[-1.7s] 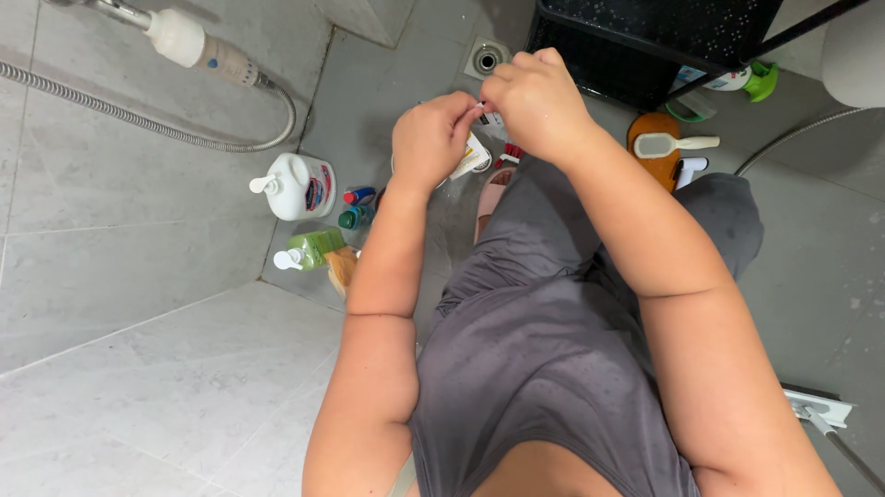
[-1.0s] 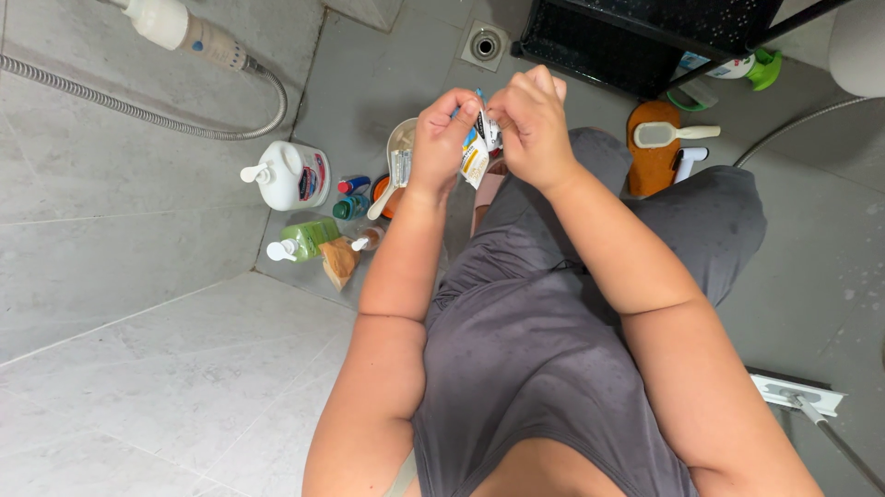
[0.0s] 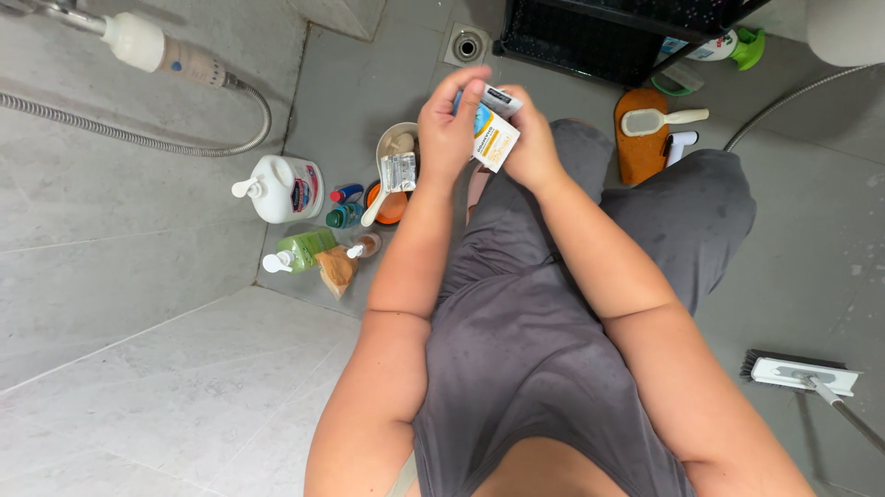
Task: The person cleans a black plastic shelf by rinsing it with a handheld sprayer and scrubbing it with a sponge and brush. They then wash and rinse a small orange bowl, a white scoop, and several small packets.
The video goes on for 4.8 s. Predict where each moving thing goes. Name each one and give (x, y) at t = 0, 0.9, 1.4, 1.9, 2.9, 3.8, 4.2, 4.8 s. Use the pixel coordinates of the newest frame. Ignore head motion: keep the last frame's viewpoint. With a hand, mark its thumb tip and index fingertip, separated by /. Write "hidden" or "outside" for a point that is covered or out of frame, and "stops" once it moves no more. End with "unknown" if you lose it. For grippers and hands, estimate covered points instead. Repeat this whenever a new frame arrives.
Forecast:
bunch of small sachet packets: (492, 127) (507, 90) (519, 102) (480, 97) (466, 109) (460, 108) (493, 97) (489, 99)
white Dove sachet strip: (398, 171) (398, 171) (398, 171) (405, 169) (411, 167) (436, 108) (429, 116) (453, 121)
left hand: (472, 84)/(476, 76) (498, 102)/(494, 77) (501, 105)/(515, 92) (413, 123)/(419, 111) (417, 180)/(387, 177) (434, 119)/(436, 123) (401, 107)/(392, 102) (431, 119)/(432, 118)
right hand: (490, 119)/(498, 88) (503, 107)/(533, 61) (493, 139)/(521, 60) (454, 124)/(478, 69) (454, 134)/(464, 92) (435, 142)/(461, 90) (473, 116)/(468, 101) (470, 109)/(478, 86)

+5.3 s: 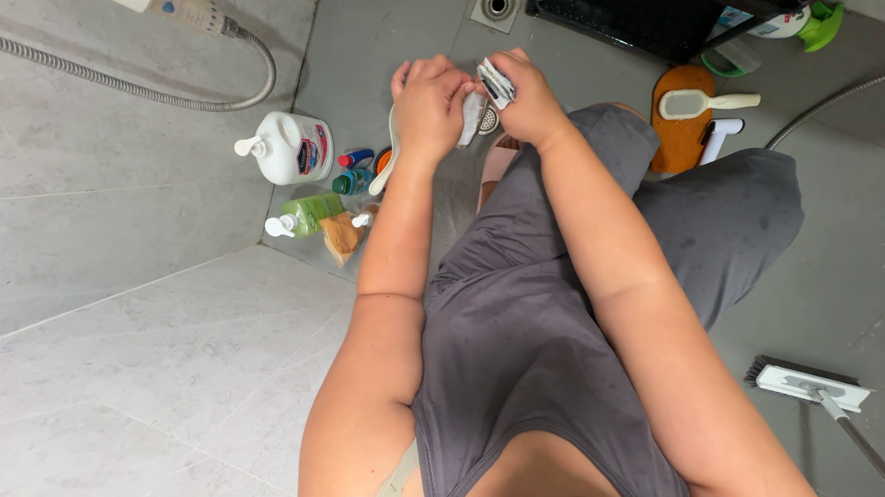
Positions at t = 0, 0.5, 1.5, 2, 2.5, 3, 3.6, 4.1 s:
white Dove sachet strip: (472, 116) (479, 118) (470, 123) (471, 121) (478, 121) (475, 104) (474, 88) (474, 97)
left hand: (467, 84)/(468, 86) (478, 81)/(477, 84) (471, 105)/(460, 100) (475, 87)/(476, 91) (479, 112)/(470, 101) (477, 85)/(478, 95) (470, 65)/(463, 72) (474, 97)/(467, 90)
right hand: (483, 91)/(484, 79) (485, 92)/(489, 76) (479, 112)/(482, 90) (487, 89)/(494, 70) (486, 105)/(491, 84) (486, 90)/(499, 71) (480, 94)/(498, 62) (490, 100)/(499, 74)

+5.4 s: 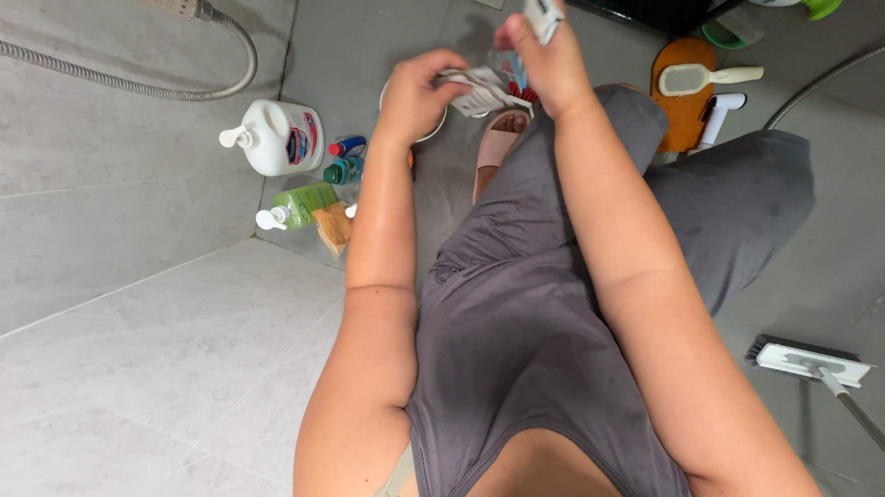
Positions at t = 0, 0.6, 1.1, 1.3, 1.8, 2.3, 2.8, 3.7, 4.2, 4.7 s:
bunch of small sachet packets: (542, 19) (522, 28) (488, 23) (486, 15) (486, 10) (478, 16) (461, 20) (485, 22) outside (497, 6)
white Dove sachet strip: (478, 91) (519, 34) (483, 27) (482, 19) (482, 15) (475, 21) (458, 25) hidden hidden hidden
orange bowl with black rim: (379, 143) (379, 143) (379, 143) (379, 143) (379, 143) (379, 143) (379, 143) (308, 29) (396, 17) (441, 44)
left hand: (465, 85)/(458, 65) (425, 67)/(415, 64) (441, 121)/(427, 94) (450, 94)/(434, 80) (450, 128)/(408, 109) (442, 124)/(406, 108) (385, 161)/(375, 151) (312, 77)/(305, 26) (374, 34)/(348, 7) (454, 64)/outside
right hand: (506, 28)/(506, 14) (505, 34)/(504, 16) (472, 27)/(477, 8) (473, 18)/outside (475, 15)/outside (466, 23)/(464, 2) (448, 29)/(444, 6) (473, 19)/outside (498, 6)/outside (469, 32)/outside

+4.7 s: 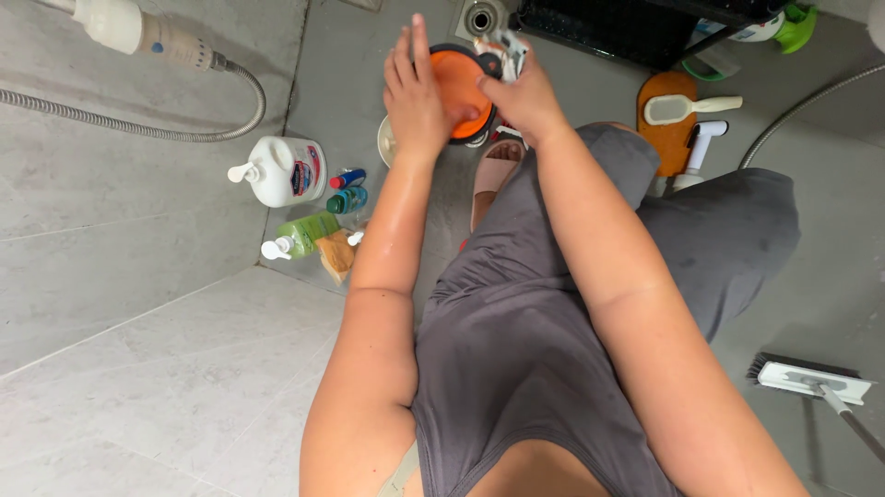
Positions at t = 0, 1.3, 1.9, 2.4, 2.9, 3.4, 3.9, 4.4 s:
bunch of small sachet packets: (506, 55) (565, 19) hidden hidden hidden hidden hidden hidden
orange bowl with black rim: (455, 94) (431, 43) (522, 12) outside outside outside outside (527, 13)
white handheld sprayer: (700, 150) (700, 150) (700, 150) (700, 150) (700, 150) (716, 137) (768, 109) (759, 29)
left hand: (465, 108)/(407, 22) (431, 73)/(430, 70) (500, 39)/(499, 29) (582, 4)/outside outside outside outside (491, 19)/(495, 11)
right hand: (479, 79)/(497, 40) (546, 21)/(549, 12) unknown

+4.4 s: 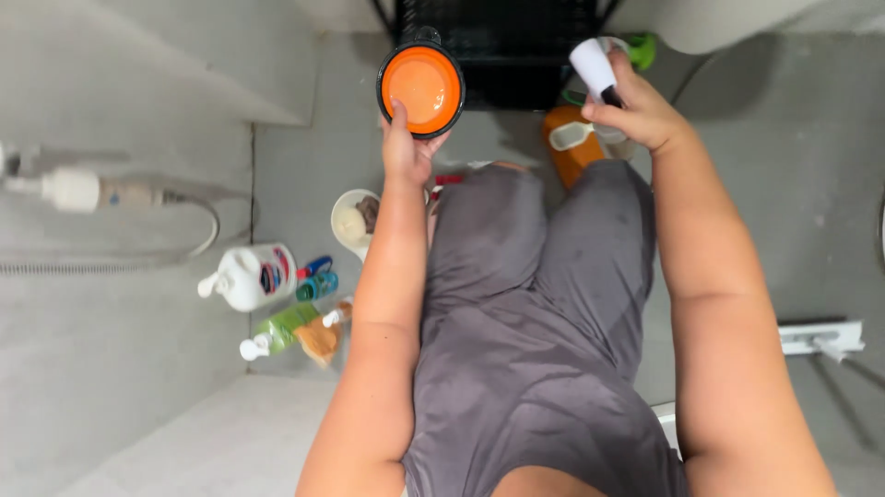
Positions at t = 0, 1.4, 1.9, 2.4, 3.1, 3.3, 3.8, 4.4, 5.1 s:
orange bowl with black rim: (422, 91) (382, 130) (365, 127) (408, 156) (454, 165) (453, 168) (441, 162) (334, 102) (320, 135)
white handheld sprayer: (600, 76) (402, 138) (402, 138) (443, 107) (481, 140) (484, 145) (459, 136) stops
red and white scrub brush: (447, 184) (447, 184) (447, 184) (447, 184) (447, 184) (447, 184) (470, 141) (424, 76) (349, 149)
left hand: (395, 100)/(400, 92) (367, 149)/(366, 140) (384, 139)/(390, 128) (417, 168)/(431, 165) (455, 177)/(459, 177) (450, 178)/(452, 179) (430, 161)/(431, 154) (337, 130)/(307, 119) (280, 149)/(313, 120)
right hand: (591, 110)/(595, 74) (411, 165)/(429, 146) (410, 166)/(434, 147) (450, 138)/(465, 112) (497, 178)/(501, 165) (506, 168)/(514, 156) (484, 171)/(484, 129) (439, 128)/(441, 110) (411, 178)/(373, 150)

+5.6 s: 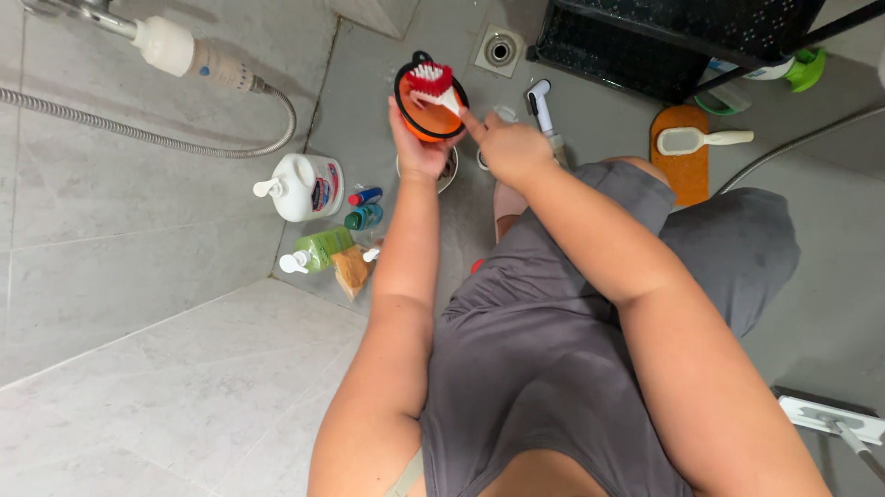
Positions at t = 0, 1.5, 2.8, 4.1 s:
orange bowl with black rim: (430, 101) (436, 82) (442, 98) (454, 78)
red and white scrub brush: (447, 97) (452, 85) (453, 104) (517, 74)
left hand: (377, 98)/(409, 80) (385, 84)/(413, 64) (401, 107)/(431, 89) (404, 96)/(438, 78)
right hand: (492, 151)/(458, 115) (477, 120)/(484, 120) (473, 124)/(489, 126) (503, 74)/(507, 84)

